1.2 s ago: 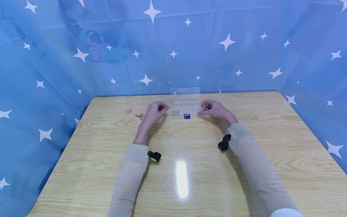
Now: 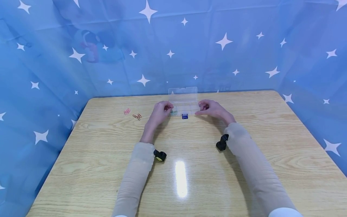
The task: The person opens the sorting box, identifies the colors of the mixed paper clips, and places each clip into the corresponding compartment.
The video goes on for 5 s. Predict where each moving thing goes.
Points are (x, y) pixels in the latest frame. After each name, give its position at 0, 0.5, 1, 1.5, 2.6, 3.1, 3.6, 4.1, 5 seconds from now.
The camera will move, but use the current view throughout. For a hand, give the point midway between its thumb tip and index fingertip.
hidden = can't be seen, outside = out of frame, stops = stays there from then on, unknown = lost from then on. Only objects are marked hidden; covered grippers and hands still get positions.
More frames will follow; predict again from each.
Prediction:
red paper clip: (135, 116) (135, 116) (135, 116) (135, 116) (135, 116) (134, 117) (135, 117) (139, 113) (155, 110)
left hand: (177, 108) (173, 109) (165, 110) (158, 111) (140, 114) (138, 118) (136, 118) (141, 114) (158, 111)

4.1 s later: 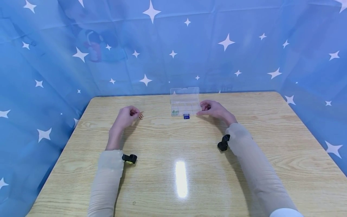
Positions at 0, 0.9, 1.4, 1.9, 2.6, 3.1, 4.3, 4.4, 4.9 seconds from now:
red paper clip: (142, 112) (157, 110) (170, 107) (178, 108) (183, 109) hidden (183, 113) stops
left hand: (143, 114) (160, 110) (172, 109) (181, 108) (186, 109) (185, 109) (166, 110) (164, 110) (154, 111)

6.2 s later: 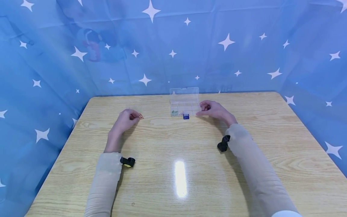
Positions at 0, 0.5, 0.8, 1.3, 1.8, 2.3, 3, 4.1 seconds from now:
red paper clip: (141, 118) (141, 118) (144, 117) (151, 112) (162, 109) (175, 108) (182, 108) (182, 113)
left hand: (143, 118) (143, 118) (146, 117) (153, 113) (165, 110) (178, 109) (184, 109) (174, 109)

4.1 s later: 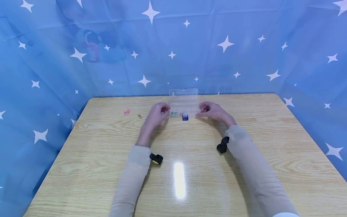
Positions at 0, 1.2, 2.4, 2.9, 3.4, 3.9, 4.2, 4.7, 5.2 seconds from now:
red paper clip: (140, 116) (140, 116) (146, 115) (156, 110) (169, 109) (179, 108) (182, 109) (181, 111) (180, 113)
left hand: (173, 110) (146, 114) (147, 115) (159, 111) (171, 109) (182, 109) (184, 110) (185, 111) (180, 109)

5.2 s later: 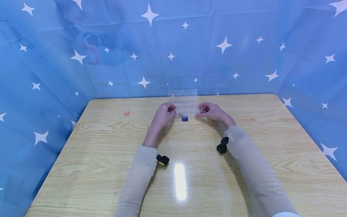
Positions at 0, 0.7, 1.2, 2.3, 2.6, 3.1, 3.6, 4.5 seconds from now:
pink paper clip: (126, 114) (126, 114) (126, 114) (126, 114) (127, 113) (127, 114) (134, 110) (165, 107)
left hand: (180, 110) (162, 108) (147, 108) (128, 112) (127, 114) (128, 114) (136, 110) (167, 107)

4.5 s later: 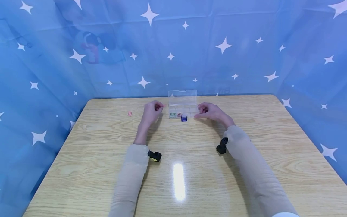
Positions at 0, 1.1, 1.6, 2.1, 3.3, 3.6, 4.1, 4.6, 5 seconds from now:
pink paper clip: (164, 107) (173, 112) stops
pink paper clip: (130, 113) (130, 113) (130, 113) (130, 113) (130, 113) (130, 113) (130, 114) (131, 113) (138, 109)
left hand: (166, 107) (173, 108) (162, 107) (149, 108) (131, 112) (129, 112) (130, 114) (131, 112) (140, 109)

